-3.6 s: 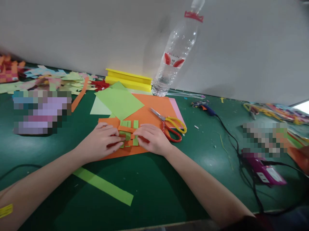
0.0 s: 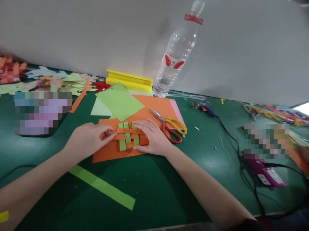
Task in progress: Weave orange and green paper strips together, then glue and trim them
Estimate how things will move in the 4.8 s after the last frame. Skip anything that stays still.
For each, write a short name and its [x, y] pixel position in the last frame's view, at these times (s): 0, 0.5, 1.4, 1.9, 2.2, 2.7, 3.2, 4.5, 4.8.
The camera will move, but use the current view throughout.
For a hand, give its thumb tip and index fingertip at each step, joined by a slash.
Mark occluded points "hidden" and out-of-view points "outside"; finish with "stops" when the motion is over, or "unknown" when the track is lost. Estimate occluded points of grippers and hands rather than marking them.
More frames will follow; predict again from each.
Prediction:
left hand: [114, 133]/[110, 132] [116, 137]/[112, 139] [123, 143]/[124, 143] [126, 149]/[125, 137] [127, 153]/[124, 140] [124, 148]/[125, 140] [126, 152]/[125, 140] [126, 153]/[123, 142] [126, 153]/[124, 142]
right hand: [134, 150]/[133, 127] [133, 153]/[132, 127] [131, 152]/[132, 127] [132, 152]/[133, 124] [131, 153]/[131, 125] [129, 155]/[130, 126] [130, 152]/[130, 129] [131, 156]/[143, 148] [131, 156]/[143, 148]

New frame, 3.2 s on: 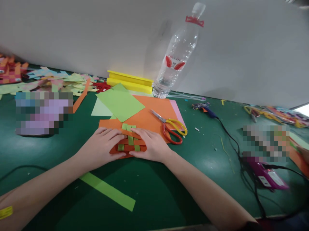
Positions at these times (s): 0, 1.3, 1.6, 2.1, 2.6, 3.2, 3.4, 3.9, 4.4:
left hand: [126, 152]/[126, 140] [126, 153]/[123, 142] [127, 154]/[124, 143] [127, 157]/[125, 129] [128, 157]/[126, 132] [127, 153]/[127, 137] [128, 154]/[127, 138] [128, 154]/[127, 143] [127, 154]/[127, 143]
right hand: [130, 153]/[130, 130] [132, 157]/[143, 149] [131, 157]/[143, 149] [136, 145]/[138, 135] [137, 141]/[138, 137] [137, 139]/[138, 134] [137, 141]/[137, 135] [138, 140]/[136, 134] [146, 130]/[146, 132]

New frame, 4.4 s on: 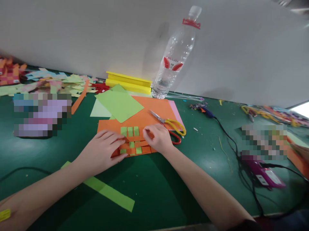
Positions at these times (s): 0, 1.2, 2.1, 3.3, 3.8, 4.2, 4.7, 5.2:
orange and green woven paper strips: [131, 142] [128, 142] [124, 139] stops
left hand: [126, 154]/[126, 144] [118, 135]/[121, 129] [113, 127]/[114, 122] [111, 128]/[113, 121] [111, 129]/[113, 121] [111, 128]/[113, 121] [114, 129]/[114, 122] [116, 130]/[116, 124]
right hand: [145, 131]/[145, 133] [130, 154]/[128, 127] [126, 137]/[123, 118] [121, 144]/[120, 129] [121, 145]/[121, 129] [125, 143]/[117, 131] [126, 142]/[119, 128] [128, 140]/[118, 132]

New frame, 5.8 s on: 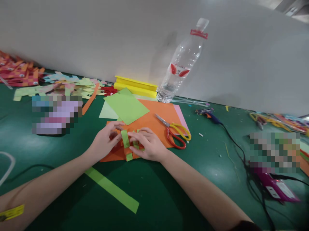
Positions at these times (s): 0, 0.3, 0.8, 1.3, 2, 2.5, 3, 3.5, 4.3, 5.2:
orange and green woven paper strips: [129, 144] [130, 145] [130, 145] [130, 145] [131, 146] [136, 145] stops
left hand: [121, 133]/[123, 126] [124, 133]/[124, 126] [126, 133]/[124, 127] [125, 137]/[128, 136] [118, 128]/[121, 124] [136, 163]/[138, 135] [133, 156]/[134, 133] [135, 156]/[139, 138] [135, 159]/[140, 145] [134, 160]/[141, 145]
right hand: [131, 147]/[127, 133] [129, 150]/[126, 138] [130, 151]/[128, 149] [132, 152]/[130, 150] [136, 141]/[132, 140] [144, 134]/[139, 131] [149, 127]/[146, 126] [147, 128]/[144, 131] [141, 134]/[140, 129] [146, 131]/[141, 130]

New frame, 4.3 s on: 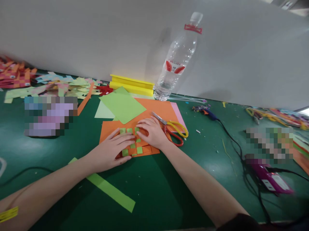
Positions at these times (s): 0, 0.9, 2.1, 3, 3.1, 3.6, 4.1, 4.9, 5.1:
left hand: [131, 158]/[137, 143] [131, 159]/[137, 144] [131, 158]/[136, 144] [130, 149]/[131, 133] [127, 143]/[127, 130] [118, 135]/[124, 128] [115, 134]/[122, 127] [118, 134]/[124, 128] [118, 134]/[123, 128]
right hand: [138, 132]/[136, 128] [142, 129]/[138, 129] [144, 128]/[143, 129] [145, 125]/[142, 123] [145, 125]/[143, 125] [142, 128]/[140, 125] [145, 131]/[137, 135] [125, 164]/[127, 150] [125, 168]/[125, 148]

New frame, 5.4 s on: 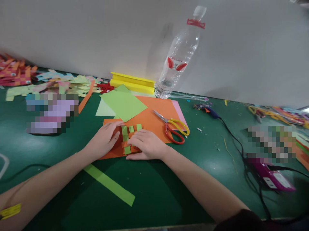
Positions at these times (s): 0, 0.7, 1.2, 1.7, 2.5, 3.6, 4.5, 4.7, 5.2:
orange and green woven paper strips: [131, 140] [132, 139] [132, 138] [133, 139] [134, 140] [133, 141] [134, 144] stops
left hand: [119, 132]/[124, 125] [121, 132]/[124, 123] [126, 133]/[121, 120] [125, 134]/[123, 122] [124, 135]/[126, 124] [128, 140]/[130, 125] [134, 157]/[136, 132] stops
right hand: [126, 160]/[128, 147] [125, 153]/[133, 150] [126, 155]/[133, 151] [146, 122]/[144, 118] [141, 125]/[140, 121] [141, 126]/[138, 119] [142, 127]/[137, 123] [142, 125]/[139, 122] [144, 124]/[142, 121]

